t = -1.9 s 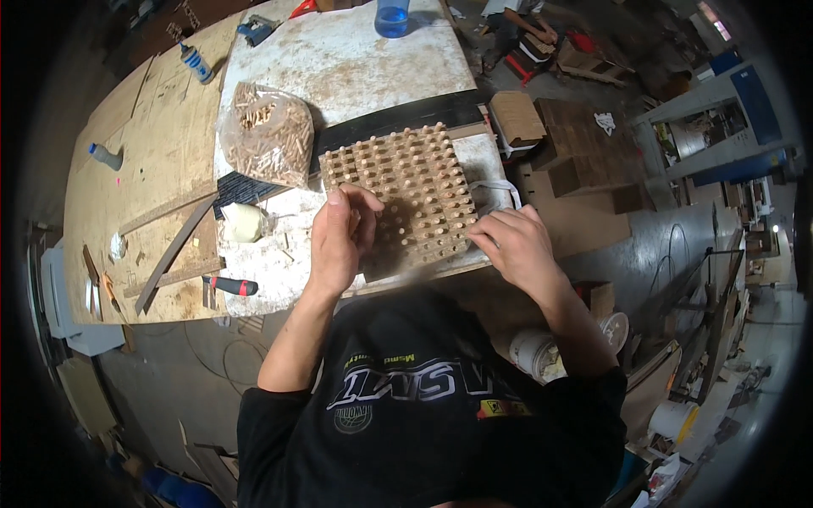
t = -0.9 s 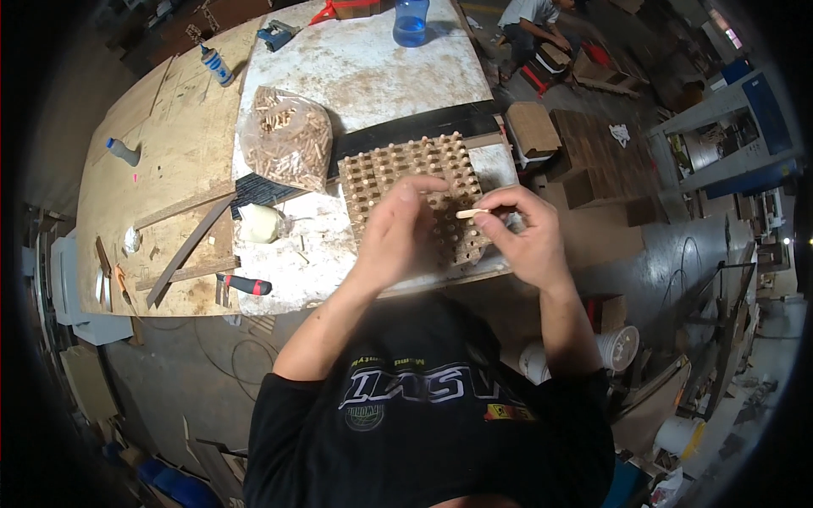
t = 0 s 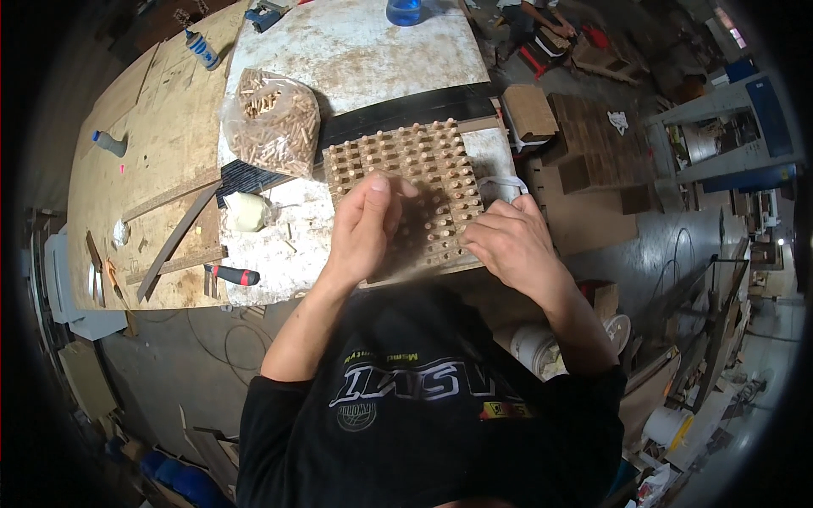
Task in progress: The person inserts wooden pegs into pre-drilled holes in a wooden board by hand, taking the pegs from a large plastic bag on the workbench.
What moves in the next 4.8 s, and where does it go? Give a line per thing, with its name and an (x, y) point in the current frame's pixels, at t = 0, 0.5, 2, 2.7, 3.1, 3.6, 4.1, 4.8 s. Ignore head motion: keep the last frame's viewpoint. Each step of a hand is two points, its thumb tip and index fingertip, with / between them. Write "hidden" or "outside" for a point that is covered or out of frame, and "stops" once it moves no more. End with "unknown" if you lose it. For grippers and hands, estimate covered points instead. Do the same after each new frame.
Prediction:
wooden peg: hidden hidden hidden hidden hidden hidden (410, 228) (413, 256)
left hand: (377, 176)/(411, 195) (369, 199)/(424, 163) (374, 199)/(423, 144) (347, 182)/(404, 148) (346, 185)/(404, 150) (386, 184)/(419, 134) (364, 185)/(414, 133) (330, 167)/(403, 140)
right hand: (469, 246)/(471, 243) (403, 224)/(401, 200) (417, 225)/(412, 203) (443, 250)/(449, 245) (439, 254)/(440, 252) (426, 235)/(424, 213) (416, 237)/(422, 222) (429, 259)/(424, 253)

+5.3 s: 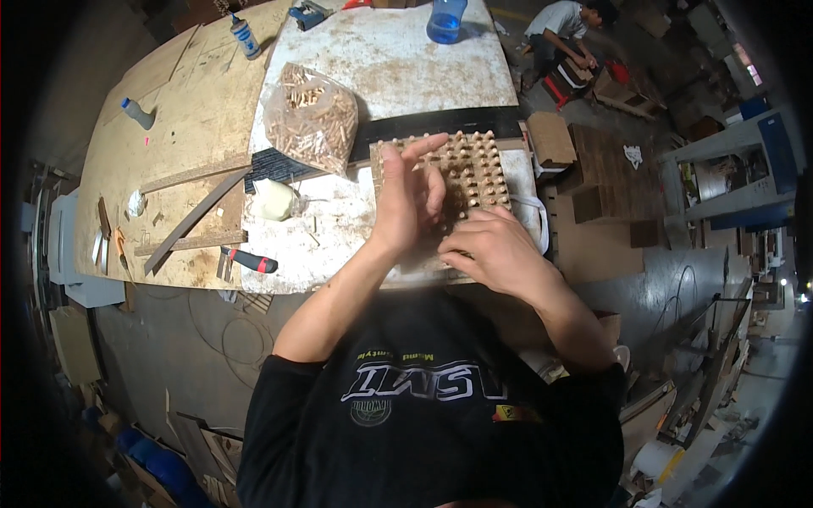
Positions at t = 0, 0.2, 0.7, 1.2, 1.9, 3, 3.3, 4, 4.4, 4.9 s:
wooden peg: hidden (424, 202) (424, 217) (433, 254) hidden hidden hidden hidden hidden hidden
wooden peg: hidden hidden hidden hidden (414, 202) (414, 258) hidden hidden hidden hidden
left hand: (387, 139)/(445, 142) (369, 141)/(437, 145) (346, 151)/(385, 166) (351, 161)/(395, 177) (371, 159)/(411, 147) (406, 187)/(391, 153) (405, 188)/(392, 154) (297, 140)/(302, 136) (320, 116)/(315, 116) (328, 122)/(324, 119)
right hand: (450, 257)/(446, 246) (448, 231)/(444, 207) (432, 223)/(431, 207) (445, 257)/(445, 250) (423, 223)/(425, 201) (430, 263)/(429, 257) (421, 263)/(422, 264) (483, 210)/(486, 202) (493, 212)/(496, 204) (500, 216)/(499, 210)

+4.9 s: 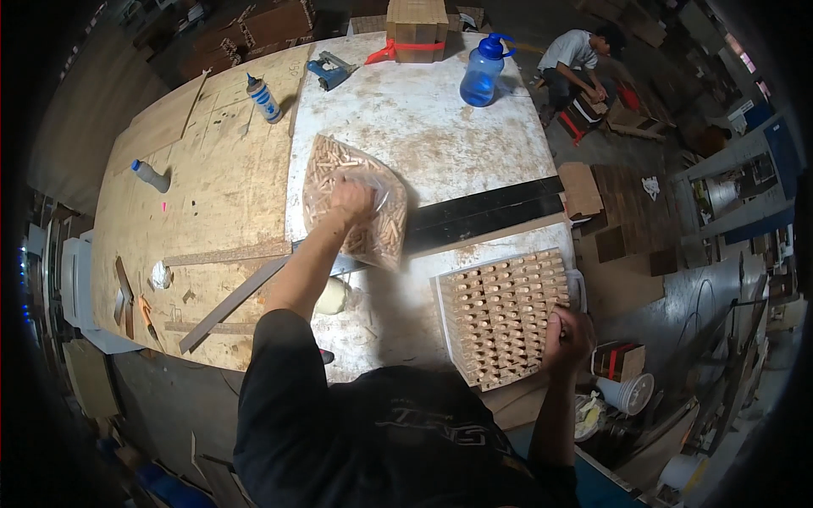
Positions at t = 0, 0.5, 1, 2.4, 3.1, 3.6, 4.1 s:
handful of wooden pegs: hidden hidden (359, 187) (456, 314) (438, 327) (445, 322) hidden
wooden peg: hidden hidden hidden (540, 332) (480, 377) hidden hidden
left hand: (367, 199)/(362, 195) (364, 187)/(349, 190) (364, 190)/(347, 189) (426, 276)/(454, 298) (420, 296)/(444, 314) (427, 289)/(454, 304) (484, 306)/(500, 316)
right hand: (557, 316)/(557, 311) (553, 316)/(555, 311) (552, 314)/(556, 309) (552, 338)/(554, 325) (492, 378)/(485, 374) (481, 375)/(479, 355) (543, 352)/(549, 342)

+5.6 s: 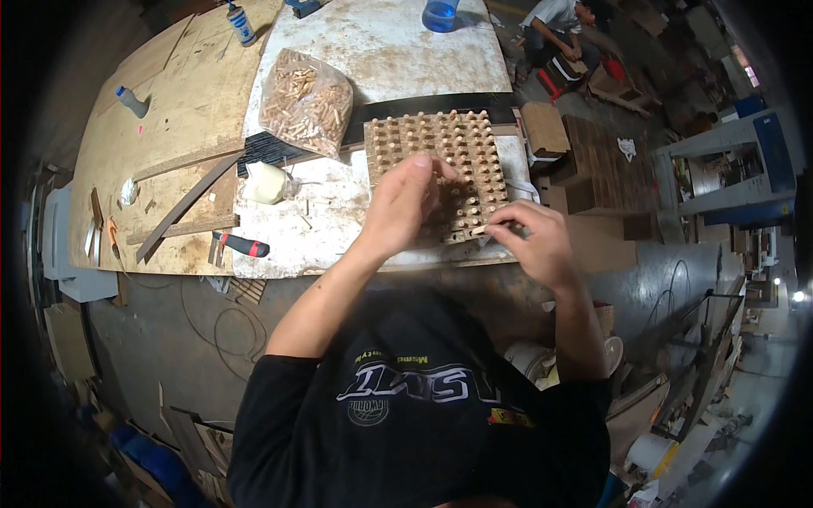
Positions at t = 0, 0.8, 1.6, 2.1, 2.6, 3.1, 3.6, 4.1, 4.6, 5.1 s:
handful of wooden pegs: hidden hidden hidden hidden hidden (418, 170) (401, 168) (402, 167) (403, 166) (423, 187)
wooden peg: hidden hidden (465, 179) (458, 237) (497, 223) hidden hidden hidden hidden hidden
wooden peg: hidden hidden hidden hidden hidden hidden (461, 214) (452, 243) hidden hidden
left hand: (424, 154)/(451, 178) (400, 136)/(447, 161) (433, 147)/(468, 156) (414, 146)/(457, 171) (403, 147)/(455, 173) (389, 121)/(431, 140) (376, 124)/(407, 140) (375, 128)/(421, 152) (369, 124)/(424, 145) (387, 139)/(444, 158)
right hand: (492, 226)/(495, 220) (471, 233)/(477, 217) (474, 185)/(478, 173) (471, 241)/(468, 232) (513, 218)/(514, 214) (519, 237)/(524, 218) (458, 221)/(462, 204) (472, 247)/(469, 240) (459, 242)/(458, 229) (440, 227)/(429, 214)

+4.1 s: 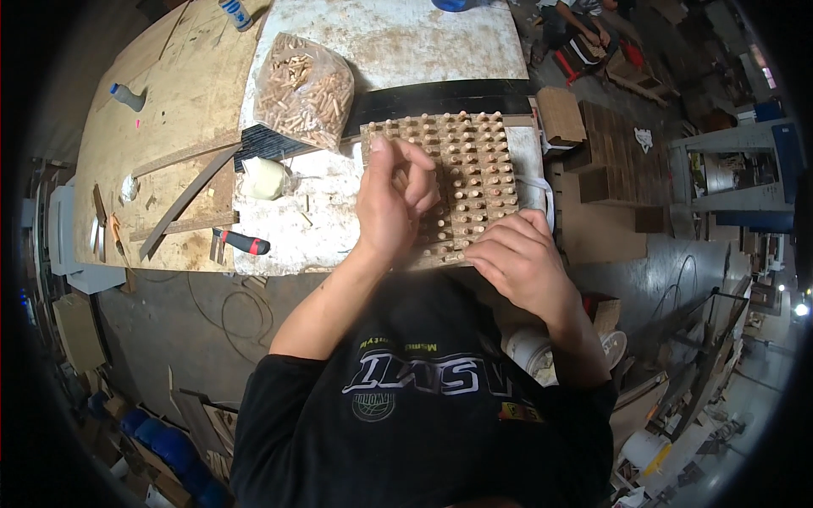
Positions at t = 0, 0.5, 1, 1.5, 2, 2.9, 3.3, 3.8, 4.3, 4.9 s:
handful of wooden pegs: (402, 179) (403, 179) (426, 200) hidden hidden hidden hidden hidden hidden hidden
wooden peg: hidden hidden (426, 224) (447, 257) (439, 262) hidden hidden hidden hidden hidden
left hand: (370, 136)/(423, 162) (363, 130)/(426, 154) (385, 145)/(449, 167) (375, 136)/(425, 163) (367, 141)/(438, 162) (364, 156)/(425, 147) (356, 154)/(420, 145) (366, 164)/(440, 134) (347, 151)/(412, 132) (335, 153)/(410, 140)
right hand: (477, 264)/(474, 257) (463, 260)/(462, 248) (442, 247)/(430, 236) (460, 261)/(460, 251) (447, 266)/(446, 253) (434, 265)/(434, 263) (431, 271)/(429, 268) (432, 232)/(425, 198) (422, 254)/(427, 246) (411, 269)/(412, 263)

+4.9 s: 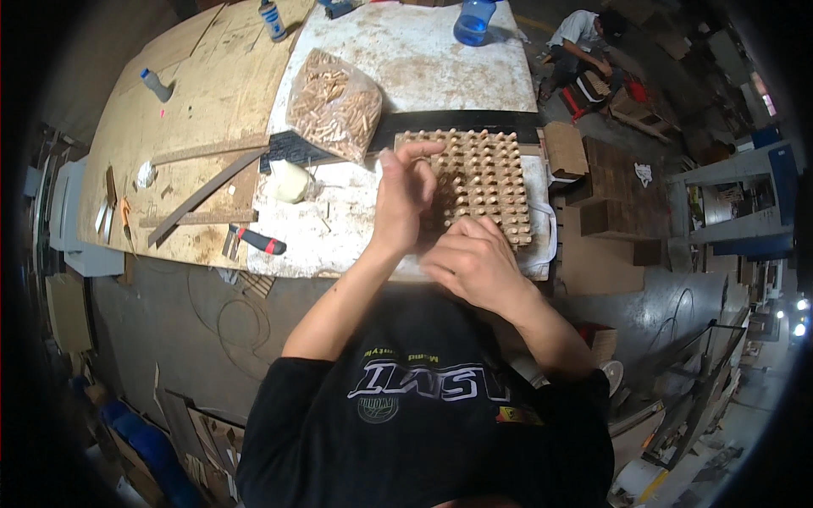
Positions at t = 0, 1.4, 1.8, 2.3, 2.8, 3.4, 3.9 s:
left hand: (381, 149)/(440, 150) (272, 244)/(264, 252) (274, 246)/(263, 244) (348, 270)/(350, 270) (426, 307)/(423, 314) (542, 308)/(541, 303) (565, 247)/(560, 248)
right hand: (431, 268)/(433, 261) (421, 288)/(423, 282) (358, 280)/(360, 272) (426, 344)/(431, 336) (491, 387)/(497, 381) (552, 345)/(557, 334) (609, 285)/(602, 276)

